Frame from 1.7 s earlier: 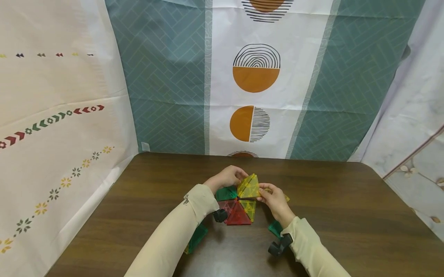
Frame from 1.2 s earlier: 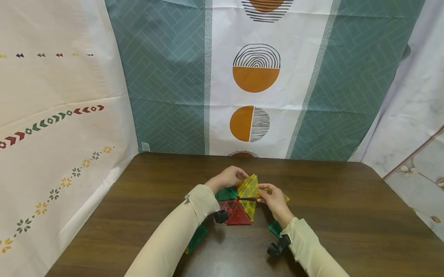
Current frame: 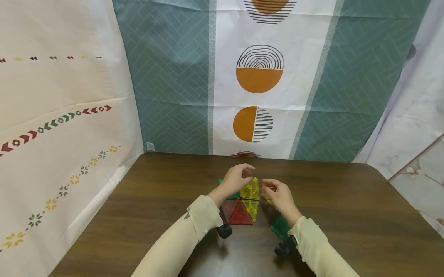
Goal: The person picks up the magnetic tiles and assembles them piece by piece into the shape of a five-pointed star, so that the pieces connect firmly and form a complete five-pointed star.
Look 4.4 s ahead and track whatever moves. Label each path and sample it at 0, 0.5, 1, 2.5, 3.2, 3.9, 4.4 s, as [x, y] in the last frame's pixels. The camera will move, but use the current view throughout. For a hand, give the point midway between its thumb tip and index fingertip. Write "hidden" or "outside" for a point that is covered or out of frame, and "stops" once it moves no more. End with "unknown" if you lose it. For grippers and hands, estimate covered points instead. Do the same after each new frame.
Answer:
yellow magnetic tile piece: [268, 197] [268, 197] [282, 199] [289, 200] [290, 195] [280, 189] [271, 195]
left hand: [252, 174] [263, 181] [276, 194] [281, 204] [283, 194] [266, 183] [254, 191]
right hand: [261, 184] [274, 184] [285, 188] [290, 197] [292, 190] [282, 187] [276, 189]

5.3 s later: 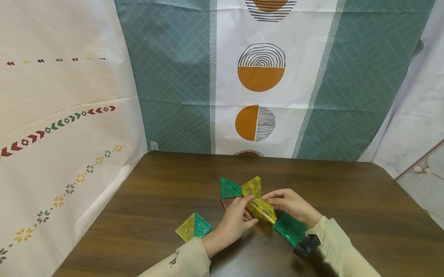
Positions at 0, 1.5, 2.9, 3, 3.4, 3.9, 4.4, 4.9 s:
left hand: [254, 209] [257, 208] [259, 208] [258, 208] [259, 209] [273, 222] [284, 236] [285, 241]
right hand: [264, 200] [261, 198] [260, 195] [261, 194] [268, 195] [281, 199] [293, 220] [293, 229]

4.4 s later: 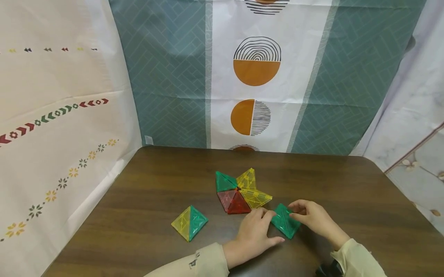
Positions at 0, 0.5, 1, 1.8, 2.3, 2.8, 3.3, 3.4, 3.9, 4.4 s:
green magnetic tile piece: [285, 221] [283, 225] [273, 231] [252, 233] [250, 234] [250, 228] [249, 222] [248, 221] [242, 212] [240, 209]
left hand: [278, 229] [279, 233] [269, 236] [250, 238] [247, 239] [246, 235] [244, 228] [243, 227] [237, 216] [236, 211]
right hand: [287, 213] [287, 222] [278, 228] [261, 233] [258, 234] [260, 226] [262, 222] [261, 220] [253, 211] [251, 208]

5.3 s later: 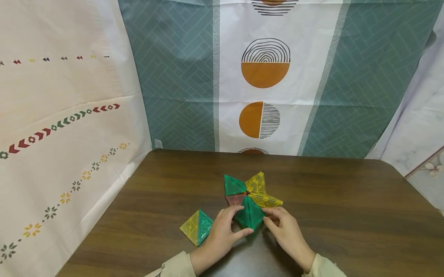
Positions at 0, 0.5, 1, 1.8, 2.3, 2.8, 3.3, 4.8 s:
yellow and green magnetic tile piece: [198, 227] [198, 227] [198, 227] [200, 227] [199, 227] [201, 225] [205, 217] [227, 200]
left hand: [247, 220] [247, 221] [234, 213] [202, 223] [200, 229] [201, 226] [205, 218] [215, 204]
right hand: [260, 215] [260, 215] [250, 206] [215, 220] [207, 225] [210, 219] [213, 207] [220, 185]

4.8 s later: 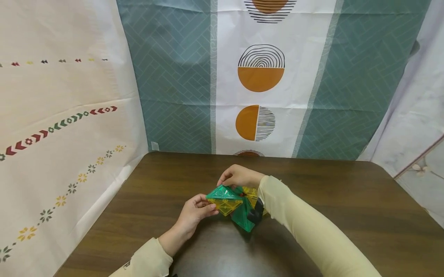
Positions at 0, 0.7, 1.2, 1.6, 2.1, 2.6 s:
right hand: [218, 186] [215, 189] [215, 191] [215, 193] [214, 196] [214, 198]

